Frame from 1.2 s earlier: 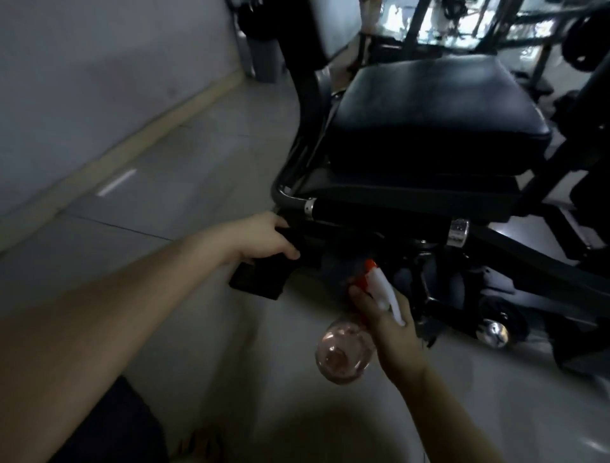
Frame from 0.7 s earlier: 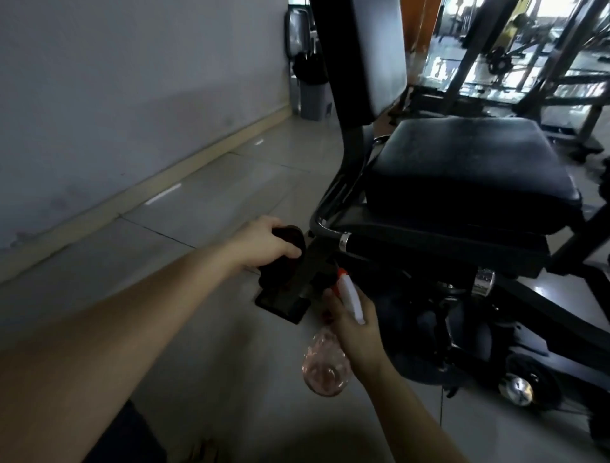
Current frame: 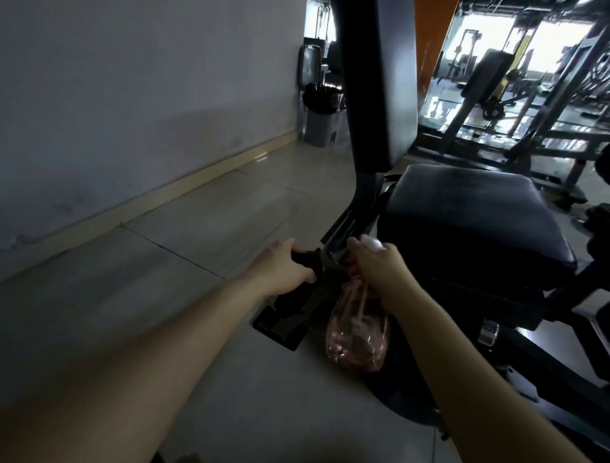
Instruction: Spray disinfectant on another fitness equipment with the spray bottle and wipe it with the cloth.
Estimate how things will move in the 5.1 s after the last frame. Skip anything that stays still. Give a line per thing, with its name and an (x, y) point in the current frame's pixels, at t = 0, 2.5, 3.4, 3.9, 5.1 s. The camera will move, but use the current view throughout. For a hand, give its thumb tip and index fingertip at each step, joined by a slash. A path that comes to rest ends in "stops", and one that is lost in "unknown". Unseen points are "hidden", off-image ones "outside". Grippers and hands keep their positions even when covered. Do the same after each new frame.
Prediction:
clear pink spray bottle with red and white nozzle: (358, 317) (279, 265) (345, 365) (442, 441) (361, 444)
black cloth: (300, 282) (287, 234) (300, 291) (331, 324) (347, 360)
left hand: (316, 275)/(306, 254) (289, 222)/(287, 216) (327, 287)/(320, 280) (359, 315)/(355, 311) (341, 366)/(357, 338)
right hand: (349, 235)/(346, 252) (296, 238)/(306, 235) (353, 341)/(349, 334) (454, 390)/(447, 380) (347, 417)/(359, 421)

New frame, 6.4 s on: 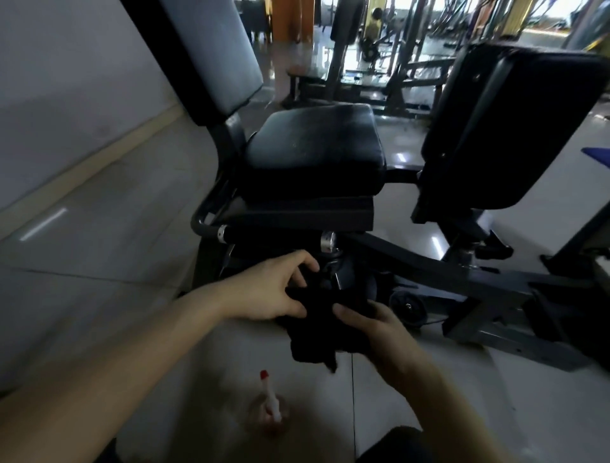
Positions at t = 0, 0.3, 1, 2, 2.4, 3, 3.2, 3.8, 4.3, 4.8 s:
black cloth: (322, 323) (338, 308) (314, 246) (305, 257) (316, 243) (312, 247) (317, 242) (306, 244) (318, 244) (327, 251)
left hand: (308, 313)/(322, 273) (320, 289)/(315, 286) (293, 221)/(289, 217) (300, 248)/(305, 226) (313, 251)/(308, 232) (313, 248)/(306, 231) (305, 248)/(306, 231) (296, 245)/(307, 229) (301, 244)/(305, 232) (304, 234)/(304, 230)
right hand: (335, 306)/(328, 304) (372, 280)/(366, 271) (351, 221)/(340, 226) (318, 240)/(327, 222) (326, 219)/(315, 228) (317, 235)/(322, 232) (335, 217)/(327, 236) (315, 233)/(318, 227) (338, 217)/(321, 222) (352, 233)/(337, 238)

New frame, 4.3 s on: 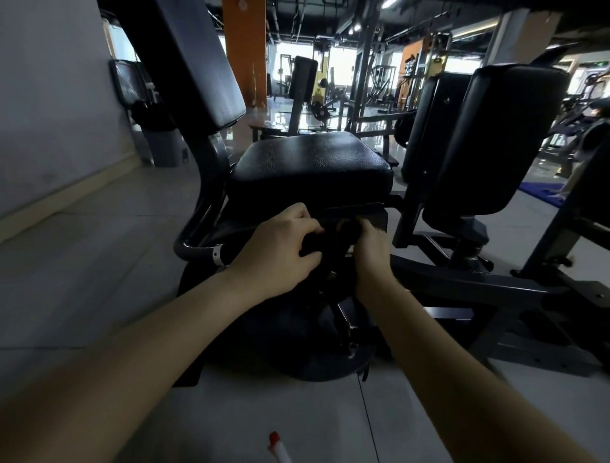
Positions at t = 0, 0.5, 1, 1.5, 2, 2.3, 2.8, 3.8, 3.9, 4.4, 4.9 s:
black cloth: (335, 253) (349, 258) (341, 272) (332, 322) (329, 257) (322, 272) (366, 303) (350, 247) (346, 247) (337, 217) (328, 240)
left hand: (318, 252)/(321, 238) (321, 241)/(320, 237) (317, 234)/(326, 232) (319, 236)/(324, 233) (317, 235)/(323, 235) (317, 233)/(325, 228) (302, 224)/(317, 222) (332, 236)/(328, 230) (342, 243)/(336, 226) (324, 182)/(332, 178) (259, 229)/(258, 225)
right hand: (353, 222)/(333, 230) (375, 234)/(359, 242) (338, 241)/(358, 256) (346, 226)/(332, 237) (335, 225)/(326, 238) (333, 238)/(329, 235) (331, 231)/(325, 243) (347, 234)/(335, 240) (360, 230)/(349, 257) (332, 183)/(327, 170) (318, 195)/(329, 190)

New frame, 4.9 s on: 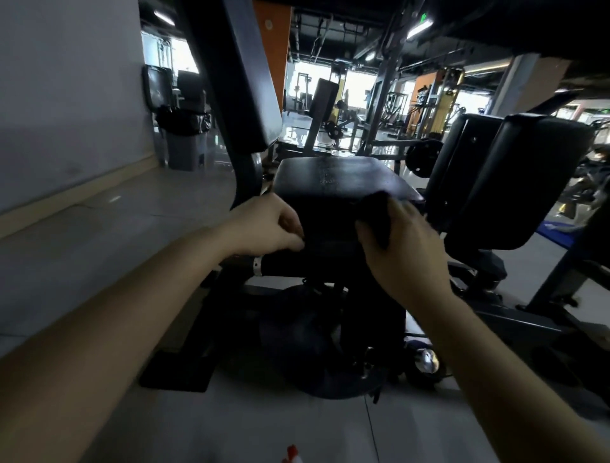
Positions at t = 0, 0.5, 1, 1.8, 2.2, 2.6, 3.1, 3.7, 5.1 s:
black cloth: (370, 263) (348, 284) (331, 275) (340, 288) (326, 275) (333, 292) (301, 271) (325, 283) (286, 283)
left hand: (303, 245)/(303, 241) (318, 261)/(319, 251) (314, 274)/(313, 250) (319, 278)/(309, 266) (318, 276)/(309, 263) (317, 266)/(313, 257) (286, 281)/(281, 289) (343, 283)/(341, 278) (275, 308)/(277, 305)
right hand: (366, 221)/(374, 216) (352, 304)/(361, 266) (348, 269)/(348, 265) (341, 291)/(345, 280) (335, 275)/(339, 265) (329, 290)/(340, 281) (322, 245)/(337, 267) (324, 242)/(339, 254) (311, 269)/(308, 269)

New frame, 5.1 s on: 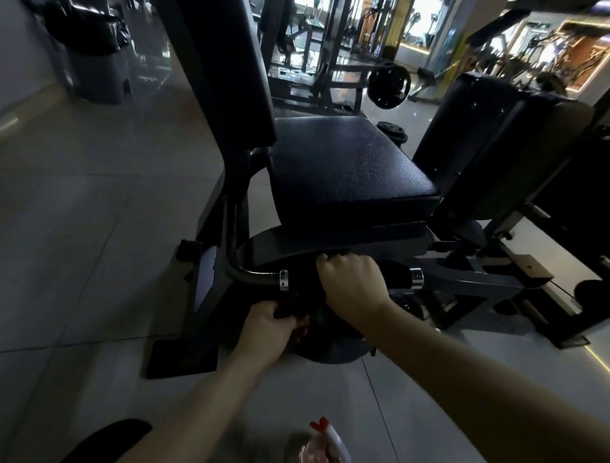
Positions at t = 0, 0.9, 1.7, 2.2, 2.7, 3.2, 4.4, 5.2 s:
black cloth: (310, 291) (319, 309) (308, 298) (310, 304) (275, 297) (311, 305) (328, 273) (321, 292)
left hand: (301, 317)/(305, 316) (318, 317)/(319, 305) (308, 310)/(304, 307) (304, 314)/(304, 309) (286, 319)/(285, 327) (323, 342)/(318, 344) (327, 301)/(318, 270) (302, 306)/(316, 275)
right hand: (334, 275)/(330, 274) (310, 297)/(315, 283) (311, 283)/(323, 274) (313, 279)/(309, 255) (271, 283)/(295, 273) (322, 301)/(302, 259) (338, 247)/(340, 258) (319, 277)/(306, 247)

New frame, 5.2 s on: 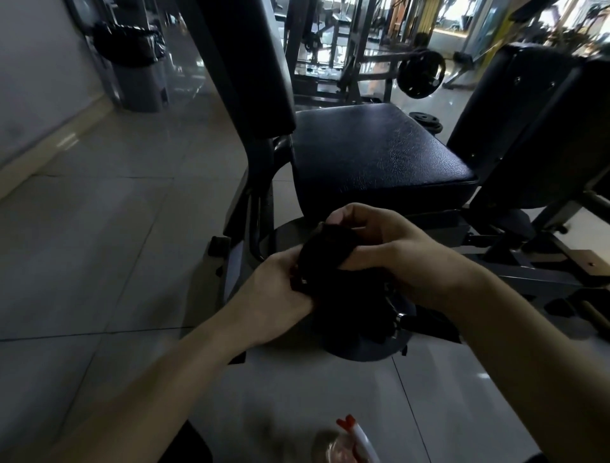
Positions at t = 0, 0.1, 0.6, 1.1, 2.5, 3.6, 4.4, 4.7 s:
black cloth: (341, 282) (339, 280) (368, 261) (347, 260) (319, 275) (376, 272) (357, 272) (336, 281)
left hand: (323, 297)/(337, 265) (320, 318)/(338, 296) (359, 271)/(357, 255) (322, 252)/(318, 266) (296, 271)/(299, 257) (362, 275)/(357, 270) (323, 279)/(328, 252) (294, 285)/(306, 253)
right hand: (337, 265)/(324, 235) (359, 266)/(331, 227) (363, 224)/(387, 217) (363, 231)/(350, 229) (319, 249)/(328, 244) (393, 277)/(399, 266) (370, 300)/(379, 267) (356, 267)/(375, 267)

